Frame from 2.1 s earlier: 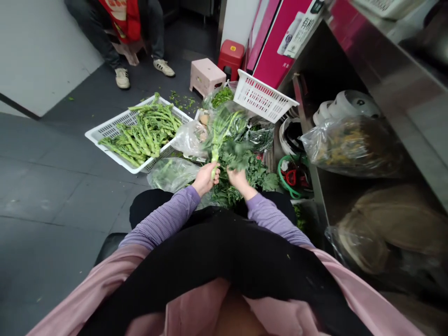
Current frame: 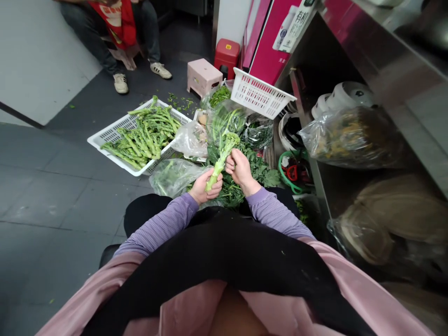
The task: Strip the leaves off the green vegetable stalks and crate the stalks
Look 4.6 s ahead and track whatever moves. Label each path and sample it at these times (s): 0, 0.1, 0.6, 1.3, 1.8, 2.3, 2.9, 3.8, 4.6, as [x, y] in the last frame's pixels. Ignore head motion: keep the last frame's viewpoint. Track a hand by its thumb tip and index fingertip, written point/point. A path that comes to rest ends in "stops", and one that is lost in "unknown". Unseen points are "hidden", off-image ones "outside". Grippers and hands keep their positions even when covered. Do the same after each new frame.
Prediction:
left hand: [216, 169]/[218, 181] [217, 171]/[219, 183] [221, 175]/[217, 181] [221, 179]/[218, 180] [217, 178]/[214, 172] [215, 176]/[210, 171] [213, 175]/[209, 170] [218, 180]/[215, 172] [220, 178]/[217, 173]
right hand: [231, 150]/[234, 158] [229, 152]/[233, 159] [220, 171]/[221, 172] [236, 151]/[238, 160] [212, 182]/[216, 185] [225, 164]/[229, 163] [238, 166]/[241, 163] [236, 161]/[236, 164] [229, 162]/[233, 165]

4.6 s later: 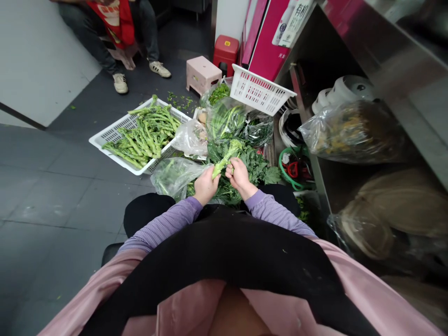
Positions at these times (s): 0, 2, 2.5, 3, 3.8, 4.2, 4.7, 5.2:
pair of broccolini stalks: hidden hidden hidden [194, 194] [226, 157] [221, 156] [218, 162] [225, 162]

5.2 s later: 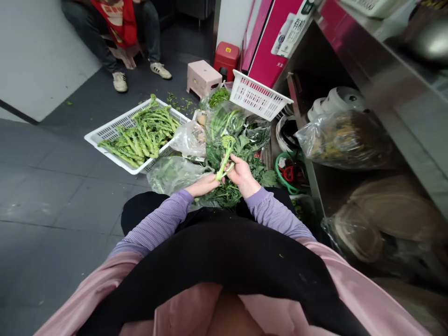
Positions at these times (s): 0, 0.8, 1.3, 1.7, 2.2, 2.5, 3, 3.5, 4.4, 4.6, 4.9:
pair of broccolini stalks: [223, 163] [223, 157] [200, 156] [212, 163] [215, 159] [212, 156] [206, 154] [195, 157] [225, 151] [209, 152] [208, 155]
right hand: [229, 153]/[227, 155] [224, 163]/[226, 167] unknown

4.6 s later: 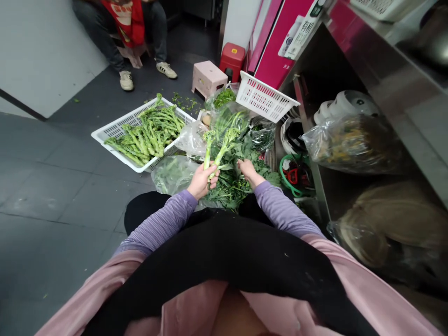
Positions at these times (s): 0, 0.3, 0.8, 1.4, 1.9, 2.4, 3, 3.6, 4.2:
right hand: [237, 157]/[241, 161] [233, 163]/[236, 162] [223, 169]/[228, 171] [223, 168]/[223, 174] [229, 156]/[228, 162] [234, 153]/[234, 157] [241, 155]/[242, 156] [231, 160]/[235, 162] [234, 158]/[235, 154]

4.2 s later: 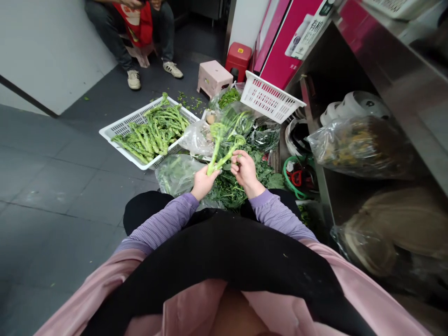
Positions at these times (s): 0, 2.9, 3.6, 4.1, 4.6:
right hand: [236, 158]/[237, 154] [233, 189]/[222, 176] [242, 157]/[243, 162] [237, 157]/[240, 162] [233, 164]/[238, 167]

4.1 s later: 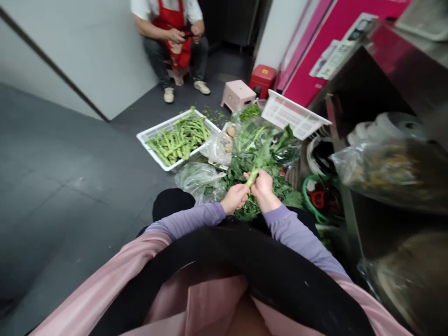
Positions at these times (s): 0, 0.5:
leafy broccolini stalk: [258, 166] [258, 175]

